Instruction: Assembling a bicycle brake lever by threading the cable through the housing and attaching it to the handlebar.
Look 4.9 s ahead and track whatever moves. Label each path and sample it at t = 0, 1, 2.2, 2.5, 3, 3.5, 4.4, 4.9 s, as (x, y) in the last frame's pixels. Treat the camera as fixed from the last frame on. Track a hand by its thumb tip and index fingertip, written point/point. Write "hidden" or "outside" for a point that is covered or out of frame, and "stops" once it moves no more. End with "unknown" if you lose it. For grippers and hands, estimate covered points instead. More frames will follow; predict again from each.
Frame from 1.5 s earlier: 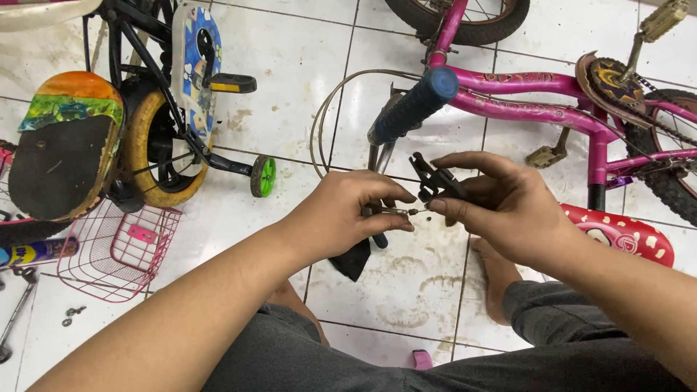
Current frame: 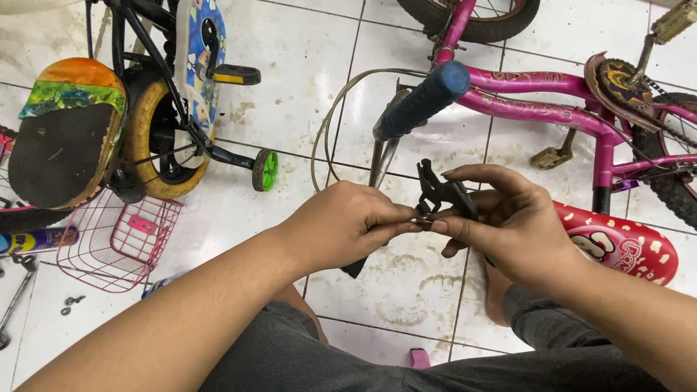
black brake lever: (444, 193) (444, 182) (439, 186) (444, 176) (441, 168) (440, 165) (436, 164) (443, 154)
brake cable: (329, 111) (322, 109) (334, 102) (338, 98) (338, 93) (341, 96) (337, 102) (337, 101)
left hand: (410, 233)/(420, 223) (421, 228)/(440, 209) (410, 197)/(432, 194) (409, 188)/(420, 186) (418, 177)/(415, 171) (422, 172)/(421, 180) (423, 181)/(417, 179) (421, 183)/(424, 176)
right hand: (443, 227)/(448, 179) (442, 221)/(436, 171) (443, 225)/(423, 175) (435, 219)/(436, 143) (429, 210)/(450, 111) (422, 203)/(437, 127) (433, 182)/(422, 147) (438, 184)/(461, 104)

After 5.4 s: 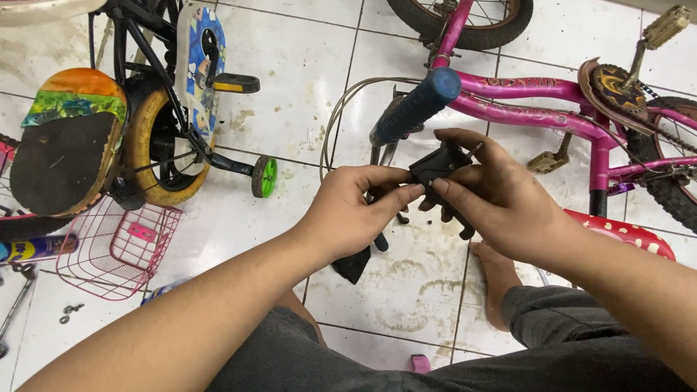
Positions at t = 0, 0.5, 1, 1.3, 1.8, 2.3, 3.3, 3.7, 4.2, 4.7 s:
black brake lever: (440, 169) (443, 161) (442, 159) (438, 160) (440, 164) (451, 158) (451, 167) (459, 161) (459, 151) (449, 160)
brake cable: (335, 110) (342, 112) (350, 114) (342, 113) (339, 116) (332, 112) stops
left hand: (419, 190)/(424, 185) (418, 178)/(409, 183) (412, 177)/(409, 184) (413, 181)/(404, 189) (422, 188)/(413, 197) (422, 207)/(425, 195) (399, 219)/(410, 190) (402, 202)/(411, 193) (407, 202)/(413, 191) (407, 191)/(412, 178)
right hand: (438, 190)/(434, 137) (442, 183)/(453, 130) (441, 185)/(449, 118) (437, 182)/(434, 126) (447, 176)/(435, 130) (449, 169)/(447, 131) (429, 199)/(440, 163) (442, 206)/(449, 137) (440, 188)/(455, 128) (442, 195)/(443, 140)

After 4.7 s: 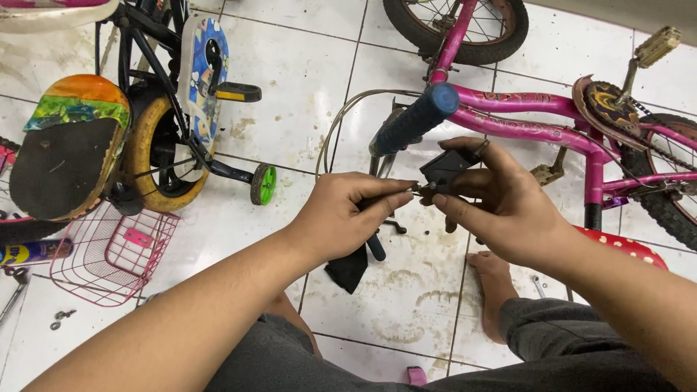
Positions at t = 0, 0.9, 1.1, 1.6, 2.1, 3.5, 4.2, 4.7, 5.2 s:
black brake lever: (449, 169) (446, 170) (443, 171) (442, 172) (442, 170) (446, 181) (447, 194) stops
brake cable: (331, 121) (333, 121) (332, 122) (334, 125) (332, 124) (325, 128) (320, 131) (326, 127) (325, 125)
left hand: (407, 198)/(412, 185) (413, 200)/(419, 192) (413, 202)/(420, 199) (416, 203)/(420, 205) (413, 196)/(415, 198) (414, 198)/(424, 183) (414, 199)/(424, 184) (414, 194)/(417, 181) (411, 193)/(418, 184)
right hand: (441, 203)/(442, 149) (440, 188)/(444, 155) (440, 189)/(444, 156) (436, 190)/(442, 157) (439, 186)/(437, 154) (443, 192)/(434, 161) (447, 196)/(427, 177) (444, 190)/(426, 180) (449, 194)/(428, 186)

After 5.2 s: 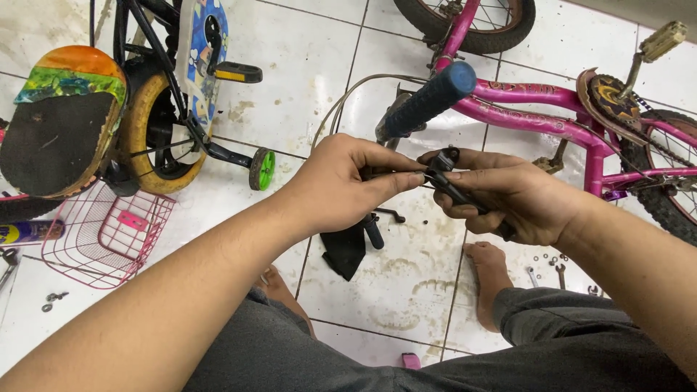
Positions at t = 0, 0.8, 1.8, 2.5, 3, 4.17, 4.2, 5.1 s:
black brake lever: (450, 183) (448, 188) (446, 201) (441, 207) (434, 188) (432, 185) (433, 185) (438, 200)
left hand: (418, 180)/(424, 171) (415, 184)/(419, 175) (412, 199)/(420, 193) (413, 209)/(413, 208) (408, 196)/(408, 193) (409, 190)/(409, 184) (410, 190)/(410, 183) (406, 210)/(416, 200)
right hand: (454, 182)/(432, 174) (447, 188)/(427, 174) (450, 202)/(428, 195) (446, 210)/(427, 211) (435, 193)/(431, 154) (421, 212)/(407, 180) (421, 212)/(407, 178) (420, 225)/(411, 183)

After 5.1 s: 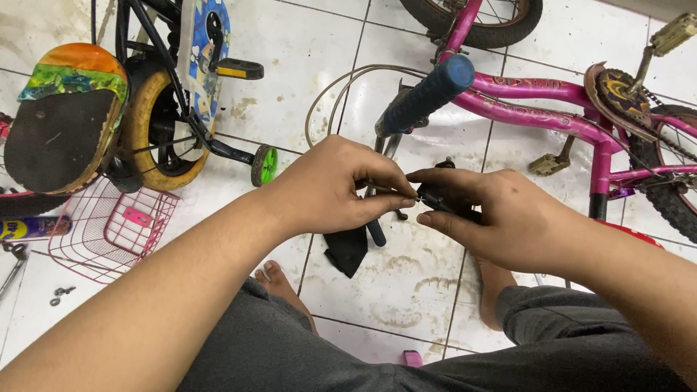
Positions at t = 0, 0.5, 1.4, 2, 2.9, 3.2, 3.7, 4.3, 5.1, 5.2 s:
right hand: (421, 221)/(413, 180) (422, 224)/(406, 180) (426, 227)/(410, 188) (420, 222)/(405, 190) (425, 209)/(411, 189) (426, 214)/(411, 193) (446, 206)/(412, 194) (446, 202)/(416, 183) (437, 202)/(416, 181) (434, 204)/(412, 183)

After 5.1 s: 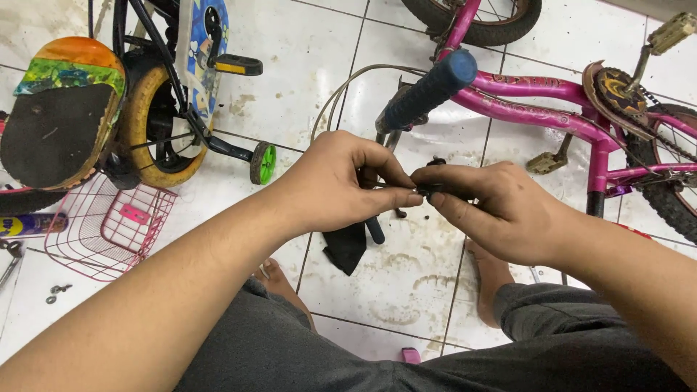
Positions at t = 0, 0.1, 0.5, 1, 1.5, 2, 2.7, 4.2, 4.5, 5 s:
black brake lever: (432, 189) (430, 192) (425, 197) (420, 209) (422, 201) (425, 179) (434, 172) (435, 186) (429, 193) (433, 172)
brake cable: (329, 99) (329, 99) (329, 97) (327, 98) (322, 95) (318, 91) (319, 88) (328, 92) (323, 90) (328, 81)
left hand: (422, 202)/(412, 199) (410, 203)/(417, 190) (403, 204)/(407, 192) (398, 218)/(404, 212) (395, 216)/(395, 210) (398, 201)/(393, 189) (414, 187)/(420, 173) (409, 202)/(408, 194) (393, 207)/(400, 200) (393, 179)/(402, 176)
right hand: (438, 199)/(418, 178) (436, 200)/(414, 180) (437, 207)/(410, 188) (435, 218)/(406, 202) (425, 218)/(400, 195) (421, 201)/(405, 158) (427, 195)/(416, 149) (426, 212)/(409, 182) (416, 214)/(401, 184) (419, 196)/(412, 160)

